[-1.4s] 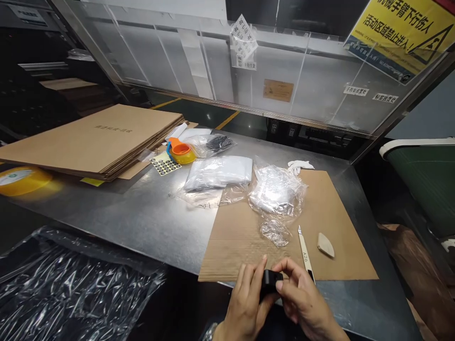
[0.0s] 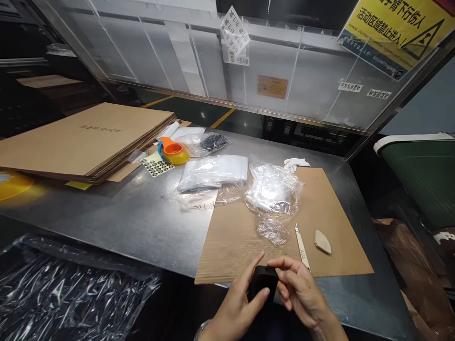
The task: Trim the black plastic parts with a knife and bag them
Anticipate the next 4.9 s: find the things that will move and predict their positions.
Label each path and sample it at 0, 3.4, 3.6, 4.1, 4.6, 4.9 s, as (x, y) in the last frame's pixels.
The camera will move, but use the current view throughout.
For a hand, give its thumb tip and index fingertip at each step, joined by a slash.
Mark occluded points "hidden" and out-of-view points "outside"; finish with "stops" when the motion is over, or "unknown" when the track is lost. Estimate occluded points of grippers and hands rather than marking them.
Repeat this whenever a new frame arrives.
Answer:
black plastic casing part: (264, 284) (221, 258) (217, 259) (204, 267) (210, 261) (218, 258)
cream-handled utility knife: (302, 249) (264, 296) (262, 296) (256, 296) (250, 296) (266, 283)
left hand: (266, 290)/(263, 256) (193, 253)/(199, 229) (187, 258)/(193, 232) (165, 291)/(169, 251) (181, 272)/(182, 242) (190, 251)/(197, 229)
right hand: (277, 269)/(270, 264) (256, 305)/(256, 315) unknown

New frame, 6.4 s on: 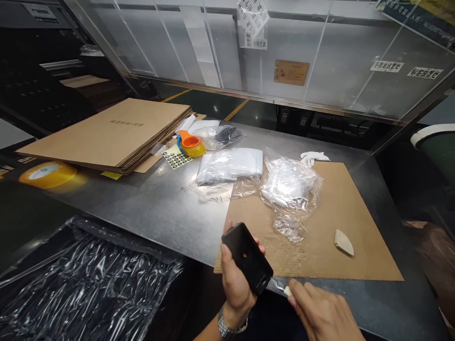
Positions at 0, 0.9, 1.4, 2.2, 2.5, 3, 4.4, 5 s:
black plastic casing part: (247, 258) (252, 259) (252, 261) (256, 259) (259, 261) (259, 254) (272, 272) (280, 284)
cream-handled utility knife: (289, 292) (289, 296) (290, 296) (290, 294) (289, 293) (308, 297) (317, 244) (322, 259)
left hand: (224, 244)/(229, 223) (233, 240)/(237, 221) (232, 245)/(236, 223) (242, 234)/(244, 219) (244, 247)/(247, 224) (246, 229)/(253, 218) (266, 239)/(276, 233) (276, 255)/(294, 276)
right hand: (295, 299)/(290, 291) (294, 303)/(289, 291) (296, 305)/(290, 291) (294, 299)/(297, 310) (289, 293)/(294, 316) (303, 270)/(290, 286) (311, 252)/(309, 243) (321, 246)/(316, 247)

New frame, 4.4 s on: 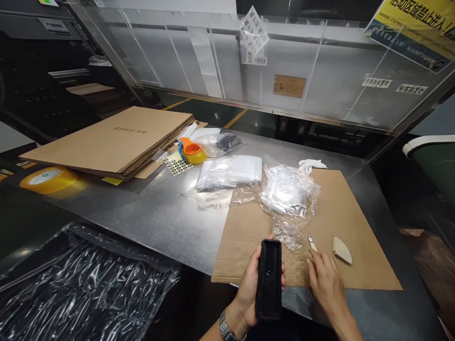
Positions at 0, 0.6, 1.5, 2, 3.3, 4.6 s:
black plastic casing part: (269, 280) (278, 292) (285, 301) (287, 301) (281, 318) (279, 312)
cream-handled utility knife: (314, 251) (320, 266) (321, 301) (324, 303) (325, 295) (333, 298)
left hand: (264, 246)/(274, 240) (274, 262)/(291, 284) (284, 311)/(301, 305) (285, 307)/(298, 314) (276, 273)/outside (276, 265)/(298, 294)
right hand: (309, 260)/(307, 251) (319, 254)/(314, 254) (300, 297)/(293, 283) (300, 299)/(296, 283) (302, 297)/(294, 290) (311, 306)/(300, 294)

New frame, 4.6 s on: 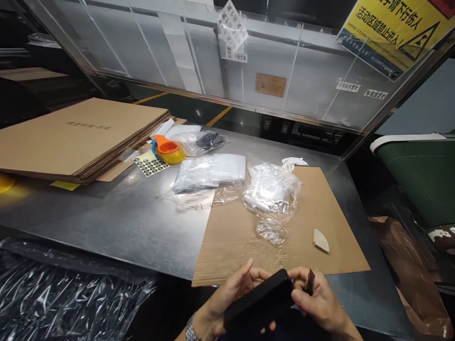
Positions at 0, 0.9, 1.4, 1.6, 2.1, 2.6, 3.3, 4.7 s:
black plastic casing part: (260, 305) (262, 293) (264, 290) (264, 290) (265, 307) (264, 309) (263, 296) (258, 287)
cream-handled utility knife: (310, 284) (280, 295) (267, 300) (267, 301) (294, 268) (297, 269) (293, 270) (299, 318)
left hand: (257, 261)/(278, 286) (263, 266)/(269, 278) (263, 267)/(265, 275) (262, 268)/(263, 277) (264, 273)/(276, 291) (265, 277)/(277, 294) (257, 277)/(266, 276) (244, 262)/(248, 250)
right hand: (290, 295)/(280, 286) (261, 301)/(273, 301) (247, 307)/(267, 306) (247, 308)/(266, 313) (279, 266)/(276, 258) (282, 264)/(278, 269) (270, 272)/(278, 278) (285, 330)/(277, 294)

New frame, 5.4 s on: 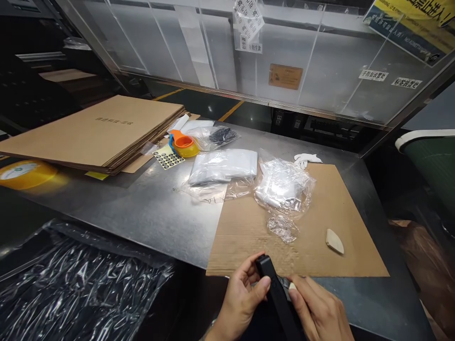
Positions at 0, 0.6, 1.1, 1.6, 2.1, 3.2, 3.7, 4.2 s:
black plastic casing part: (278, 298) (278, 297) (278, 298) (279, 300) (278, 298) (284, 257) (286, 244) (286, 243)
cream-handled utility knife: (293, 289) (292, 287) (293, 286) (294, 286) (292, 269) (310, 254) (317, 248) (317, 248)
right hand: (294, 293)/(284, 280) (294, 293)/(285, 281) (296, 289)/(285, 281) (294, 291)/(285, 277) (294, 272)/(287, 277) (287, 206)/(288, 203) (288, 203)/(291, 204) (289, 198)/(288, 198)

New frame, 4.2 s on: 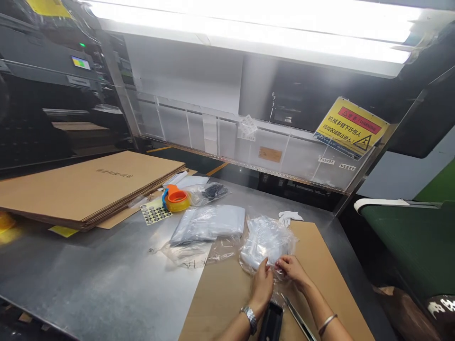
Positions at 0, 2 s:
black plastic casing part: (271, 324) outside
small clear plastic bag: (274, 267) (266, 317)
left hand: (273, 266)/(270, 258) (256, 329)/(262, 331)
right hand: (274, 260)/(273, 260) outside

